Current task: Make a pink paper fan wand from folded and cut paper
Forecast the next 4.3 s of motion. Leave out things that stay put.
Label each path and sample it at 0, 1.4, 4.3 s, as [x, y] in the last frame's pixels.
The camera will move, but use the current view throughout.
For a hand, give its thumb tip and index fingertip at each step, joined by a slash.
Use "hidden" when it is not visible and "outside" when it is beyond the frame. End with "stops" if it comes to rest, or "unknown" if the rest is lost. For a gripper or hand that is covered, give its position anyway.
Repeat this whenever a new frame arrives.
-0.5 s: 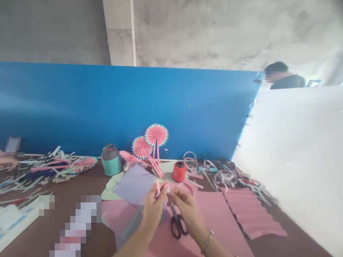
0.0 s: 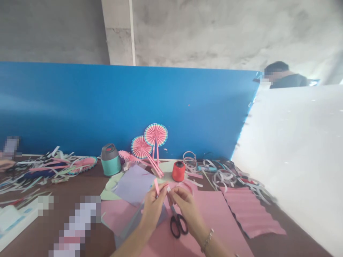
left hand: [168, 187]/[168, 183] [170, 187]/[172, 190] [164, 185]/[164, 183]
right hand: [170, 189]/[171, 200] [169, 189]/[172, 201] [169, 196]/[172, 202]

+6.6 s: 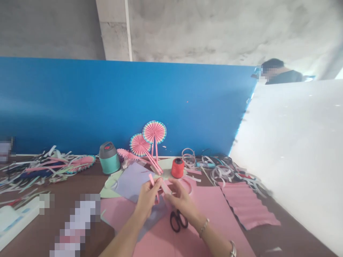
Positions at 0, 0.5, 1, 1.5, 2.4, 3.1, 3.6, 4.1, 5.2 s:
white tape backing strip: [166, 187] [167, 186] [168, 188] [171, 183] [170, 182] [182, 193] [182, 193] hidden [182, 195]
left hand: [164, 178]/[164, 182] [164, 180]/[164, 181] [167, 181]/[165, 191] [164, 178]/[166, 186] [166, 179]/[166, 190] [170, 184]/[169, 194] [170, 184]/[168, 196] stops
right hand: [165, 194]/[167, 181] [172, 189]/[172, 179] [172, 189]/[172, 179] [177, 184]/[175, 177] [179, 179]/[178, 175] [171, 187]/[171, 194] stops

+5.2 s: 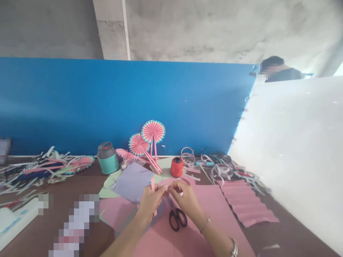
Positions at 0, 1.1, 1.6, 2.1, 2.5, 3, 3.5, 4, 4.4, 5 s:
pink pleated paper fan with blue edge: [167, 189] [168, 190] [167, 190] [168, 191] [168, 183] [174, 190] [171, 177] [159, 168] [160, 179] [162, 181]
pink paper handle strip: [153, 190] [155, 191] [153, 190] [155, 191] [151, 194] [153, 191] [152, 199] [157, 196] [165, 182] [165, 186]
white tape backing strip: [181, 193] [180, 195] [181, 193] [192, 179] [200, 171] hidden hidden hidden hidden hidden
left hand: [169, 184]/[166, 195] [169, 186]/[167, 196] [169, 183]/[166, 196] [170, 185]/[167, 197] [163, 178]/[163, 190] [169, 183]/[167, 195] [163, 172]/[163, 183] [153, 166]/[155, 171] [153, 177]/[154, 180] [155, 179]/[157, 181]
right hand: [171, 188]/[170, 194] [171, 190]/[171, 195] [170, 189]/[170, 193] [171, 188]/[172, 194] [204, 170]/[201, 175] [179, 183]/[170, 181] [174, 187]/[168, 186] [162, 207]/[164, 208] [173, 186]/[169, 194] [171, 187]/[166, 188]

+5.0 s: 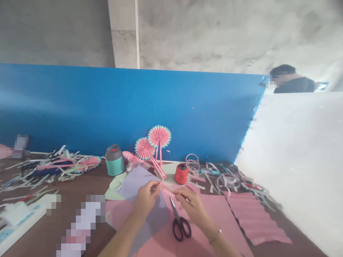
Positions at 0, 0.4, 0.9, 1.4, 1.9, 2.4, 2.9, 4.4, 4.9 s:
pink pleated paper fan with blue edge: [167, 188] [169, 191] [171, 190] [172, 190] [172, 191] [172, 194] [173, 195] [174, 196] [174, 194]
left hand: [160, 184]/[162, 187] [165, 187]/[165, 192] [167, 186]/[166, 192] [167, 187]/[165, 194] [169, 188]/[168, 192] [171, 191]/[170, 192] [176, 197]/[172, 194] [170, 195]/[169, 193] [170, 194]/[170, 192]
right hand: [176, 194]/[171, 195] [176, 194]/[175, 199] [177, 194]/[179, 201] [177, 196]/[179, 201] [178, 197]/[180, 202] [178, 198]/[181, 202] [180, 199]/[182, 203] [174, 202]/[173, 192] [178, 197]/[181, 199]

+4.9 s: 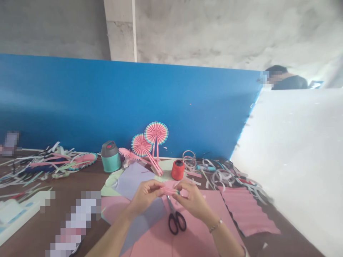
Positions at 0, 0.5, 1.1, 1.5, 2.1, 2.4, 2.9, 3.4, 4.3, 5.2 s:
pink pleated paper fan with blue edge: [169, 189] [164, 177] [160, 173] [145, 177] [153, 180] [154, 182] [152, 188] [154, 190] [157, 194] [154, 192]
pink paper handle strip: hidden [177, 191] [177, 194] [125, 224] [136, 223] [137, 223] [139, 225] [136, 227] [130, 232] [134, 230]
thin roll of double-sided tape: hidden hidden hidden [182, 189] [181, 185] [181, 187] [175, 179] [174, 178] [173, 181] [170, 185]
left hand: [165, 190]/[166, 188] [160, 181]/[158, 178] [153, 176]/[152, 169] [143, 171]/[146, 169] [150, 173]/[156, 171] [150, 173]/[155, 171] [150, 175]/[152, 178] unknown
right hand: [173, 192]/[176, 195] [174, 190]/[174, 178] [171, 191]/[171, 190] [191, 180]/[186, 176] [184, 192]/[181, 192] [178, 184]/[178, 175] [176, 185]/[175, 174] [176, 186]/[173, 181] [172, 196]/[167, 199] [177, 191]/[172, 187]

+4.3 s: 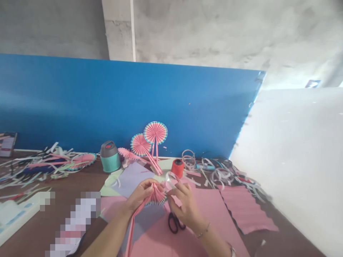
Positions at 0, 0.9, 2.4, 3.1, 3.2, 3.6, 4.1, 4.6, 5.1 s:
pink pleated paper fan with blue edge: [157, 193] [154, 191] [168, 183] [158, 182] [160, 184] stops
pink paper handle strip: [130, 232] [134, 229] [173, 227] [173, 211] hidden hidden hidden hidden hidden
thin roll of double-sided tape: [172, 181] [170, 185] [181, 189] [171, 183] [172, 182] [171, 185] stops
left hand: [156, 188]/[159, 186] [153, 177]/[156, 181] [163, 168]/[167, 170] [162, 177]/[161, 177] [165, 179]/[163, 180] [160, 181]/[161, 183] [163, 181]/[163, 183] stops
right hand: [172, 195]/[167, 198] [177, 190]/[171, 187] [173, 192]/[173, 189] [168, 191]/[165, 188] [168, 192]/[166, 190] [171, 197]/[165, 200] [170, 194]/[169, 203] [170, 195]/[170, 203] [167, 192]/[173, 201]

